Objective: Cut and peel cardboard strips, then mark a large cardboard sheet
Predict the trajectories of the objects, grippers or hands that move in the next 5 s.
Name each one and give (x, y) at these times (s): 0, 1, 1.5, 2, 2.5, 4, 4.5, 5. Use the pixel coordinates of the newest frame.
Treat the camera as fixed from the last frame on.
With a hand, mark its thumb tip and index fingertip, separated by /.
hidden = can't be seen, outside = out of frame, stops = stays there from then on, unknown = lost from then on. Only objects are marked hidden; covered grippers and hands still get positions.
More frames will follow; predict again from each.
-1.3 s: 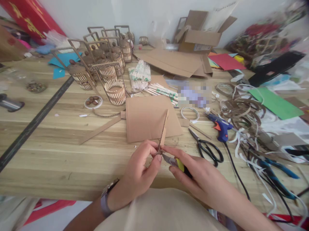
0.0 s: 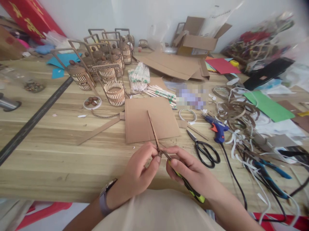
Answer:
narrow brown cardboard strip: (154, 132) (153, 131) (157, 132) (159, 132) (159, 132) (159, 134) (161, 127) (167, 127)
black and yellow utility knife: (186, 183) (178, 166) (177, 164) (177, 166) (178, 165) (180, 167) (176, 165) (177, 162)
left hand: (157, 156)/(156, 165) (156, 153)/(154, 165) (157, 152)/(153, 164) (157, 151)/(159, 163) (156, 151)/(158, 164) (159, 155)/(158, 169) (154, 146)/(158, 151) (157, 149)/(159, 157)
right hand: (170, 159)/(158, 153) (165, 164)/(154, 148) (167, 161)/(156, 150) (165, 164)/(155, 146) (166, 160)/(155, 148) (168, 162)/(157, 155) (166, 162)/(161, 143) (162, 156)/(163, 143)

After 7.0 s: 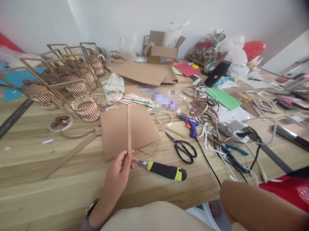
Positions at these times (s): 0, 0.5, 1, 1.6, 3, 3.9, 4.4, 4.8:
narrow brown cardboard strip: (129, 133) (130, 132) (129, 134) (123, 131) (127, 130) (127, 131) (128, 132) (135, 135)
long white paper strip: (207, 88) (207, 88) (207, 88) (207, 88) (207, 88) (213, 75) (299, 30) (200, 89)
left hand: (132, 153)/(134, 152) (132, 152)/(133, 152) (127, 153)/(126, 156) (123, 152)/(122, 153) (123, 151)/(123, 152) (124, 151)/(124, 153) (121, 152)/(121, 153) (193, 167)/(180, 137)

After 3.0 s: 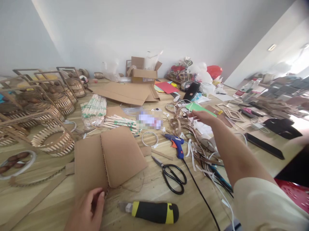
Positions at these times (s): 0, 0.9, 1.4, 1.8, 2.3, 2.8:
narrow brown cardboard strip: (105, 164) (104, 166) (104, 170) (106, 185) stops
long white paper strip: (186, 102) (188, 93) (243, 66) (188, 120) (174, 132) (184, 122)
left hand: (101, 192)/(102, 192) (102, 193)/(102, 193) (96, 198)/(98, 195) (178, 218)/(163, 169) (195, 158)/(197, 169) (201, 145)/(201, 157)
right hand: (188, 113)/(189, 115) (190, 108)/(191, 107) (223, 95)/(222, 93) (191, 158)/(184, 154) (209, 171)/(210, 161) (216, 168)/(215, 169)

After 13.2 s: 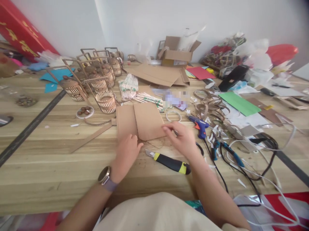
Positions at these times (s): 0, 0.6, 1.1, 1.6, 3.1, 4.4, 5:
narrow brown cardboard strip: (137, 126) (152, 125) (150, 127) (152, 127) (150, 130) stops
left hand: (139, 143)/(137, 144) (145, 139)/(149, 140) (146, 139)/(151, 141) (146, 141)/(152, 142) (148, 142)/(153, 141) stops
right hand: (167, 127)/(165, 130) (151, 137)/(148, 138) (150, 140)/(146, 139) (151, 141)/(146, 141) (153, 140)/(151, 141) (152, 140)/(149, 141) (150, 141)/(148, 142)

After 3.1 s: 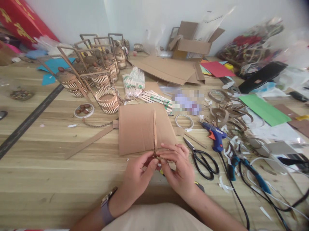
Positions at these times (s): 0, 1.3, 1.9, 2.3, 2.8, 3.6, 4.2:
narrow brown cardboard strip: (155, 133) (156, 134) (155, 134) (156, 135) (153, 138) (153, 142) (154, 142)
left hand: (156, 158)/(161, 155) (155, 156)/(161, 155) (155, 155)/(161, 155) (156, 157)/(162, 156) (155, 155)/(158, 160) (158, 162)/(160, 168) (155, 162)/(157, 173)

